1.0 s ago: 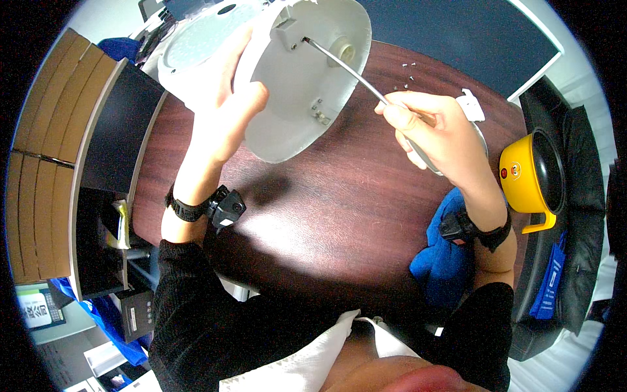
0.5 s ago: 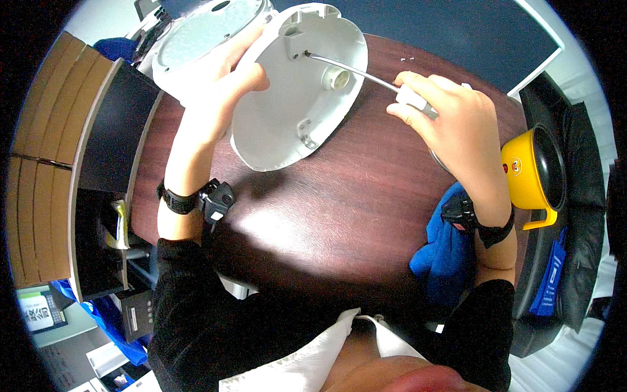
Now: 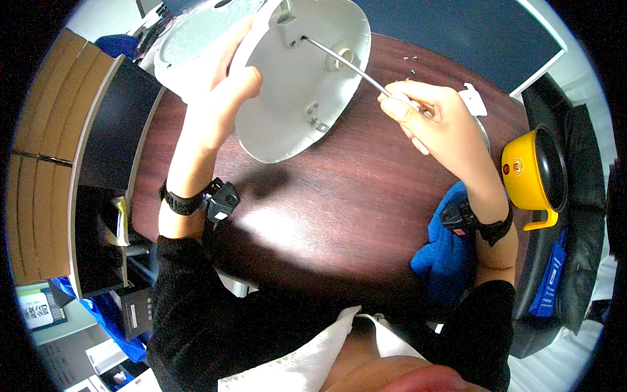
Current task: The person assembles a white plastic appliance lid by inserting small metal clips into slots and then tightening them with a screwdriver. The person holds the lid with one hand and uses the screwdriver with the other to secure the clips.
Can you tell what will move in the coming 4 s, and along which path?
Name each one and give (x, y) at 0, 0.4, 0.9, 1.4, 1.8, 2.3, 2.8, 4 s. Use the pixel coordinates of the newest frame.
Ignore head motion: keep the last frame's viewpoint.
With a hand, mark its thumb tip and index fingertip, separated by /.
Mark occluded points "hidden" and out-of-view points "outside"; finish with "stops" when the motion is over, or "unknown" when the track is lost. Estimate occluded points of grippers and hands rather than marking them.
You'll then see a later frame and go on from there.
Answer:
white plastic appliance lid: (302, 80) (299, 78) (319, 66) (317, 61) (311, 62) (315, 67) (315, 83) (308, 87)
screwdriver with grey and white handle: (377, 86) (379, 97) (381, 94) (374, 106) (371, 113) (375, 101) (390, 89) (382, 85)
left hand: (255, 76)/(260, 22) (261, 77)/(258, 21) (272, 83)/(275, 34) (286, 88)/(272, 20) (285, 100)/(269, 26) (284, 86)/(274, 21) (274, 81)/(290, 24) (260, 70)/(280, 20)
right hand: (384, 103)/(397, 114) (387, 100)/(374, 119) (393, 101)/(383, 125) (380, 119)/(379, 145) (375, 116)/(372, 151) (384, 110)/(382, 132) (407, 114)/(422, 108) (397, 111)/(408, 104)

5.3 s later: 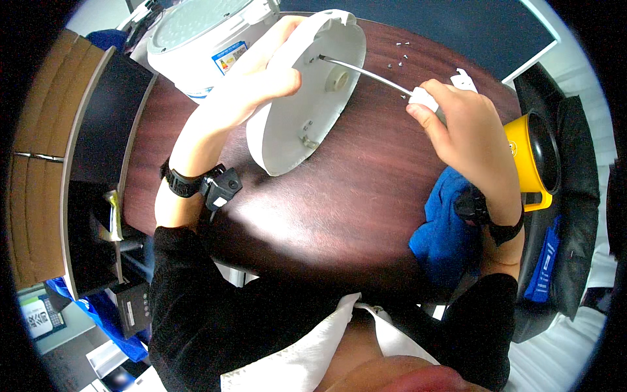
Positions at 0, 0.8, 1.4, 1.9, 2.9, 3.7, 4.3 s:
white plastic appliance lid: (308, 93) (302, 95) (308, 92) (301, 92) (312, 92) (308, 103) (318, 110)
screwdriver with grey and white handle: (396, 86) (386, 114) (383, 117) (380, 106) (380, 120) (377, 119) (376, 130)
left hand: (314, 79)/(323, 28) (275, 82)/(291, 33) (274, 71)/(292, 40) (274, 62)/(287, 34) (285, 73)/(300, 50) (283, 76)/(304, 58) (294, 74)/(315, 68)
right hand: (414, 107)/(432, 106) (399, 118)/(388, 144) (395, 138)/(405, 130) (396, 137)/(404, 124) (403, 147)/(409, 142) (395, 145)/(402, 142) (390, 155)/(404, 158)

